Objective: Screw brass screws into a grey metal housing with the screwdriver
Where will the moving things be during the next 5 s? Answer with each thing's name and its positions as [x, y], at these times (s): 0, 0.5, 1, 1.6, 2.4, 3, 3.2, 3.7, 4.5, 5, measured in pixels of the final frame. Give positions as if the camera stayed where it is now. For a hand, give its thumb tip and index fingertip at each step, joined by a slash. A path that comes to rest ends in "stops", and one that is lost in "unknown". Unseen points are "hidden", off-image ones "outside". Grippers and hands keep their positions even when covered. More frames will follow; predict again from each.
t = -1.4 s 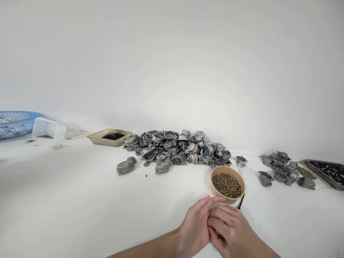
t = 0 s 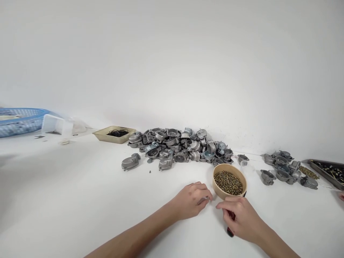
left hand: [210, 199]/[215, 204] [217, 213]/[220, 209] [213, 217]/[220, 214] [207, 209]/[215, 212] [206, 210]/[215, 212] [207, 210]/[215, 213] [207, 210]/[215, 213] [208, 210]/[215, 213] [217, 200]/[225, 199] [219, 215]/[231, 218]
right hand: [227, 208]/[216, 213] [224, 207]/[216, 214] [223, 209]/[215, 215] [216, 244]/[203, 242] outside [229, 257]/outside outside [222, 234]/[216, 248] [250, 181]/[221, 176] [248, 183]/[222, 178]

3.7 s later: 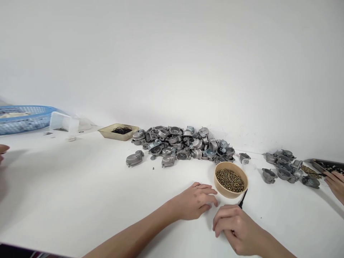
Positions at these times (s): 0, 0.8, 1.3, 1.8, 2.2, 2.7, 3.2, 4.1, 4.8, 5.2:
left hand: [209, 206]/[216, 208] [219, 196]/[226, 195] [220, 211]/[233, 214] [218, 208]/[232, 212] [222, 205]/[234, 205] [222, 199]/[228, 213] [225, 204]/[223, 231] [224, 203]/[224, 234] [223, 202]/[223, 235] [226, 201]/[225, 237]
right hand: [224, 228]/[217, 242] [252, 178]/[223, 173] [250, 180]/[224, 175] [250, 179]/[224, 175] [248, 181]/[224, 177] [223, 208]/[221, 194] [231, 214]/[226, 220] [231, 209]/[226, 219] [231, 210]/[224, 222] [230, 210]/[225, 223]

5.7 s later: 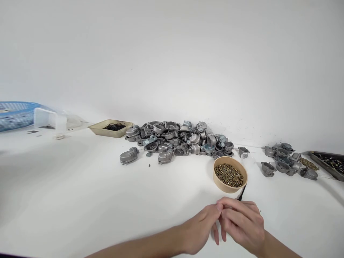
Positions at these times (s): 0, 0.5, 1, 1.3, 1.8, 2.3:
left hand: [225, 200]/[225, 231] [225, 198]/[231, 230] [219, 205]/[238, 219] [219, 204]/[237, 221] [218, 206]/[237, 226] [220, 204]/[238, 229]
right hand: [229, 207]/[222, 217] [227, 204]/[220, 212] [229, 205]/[218, 210] stops

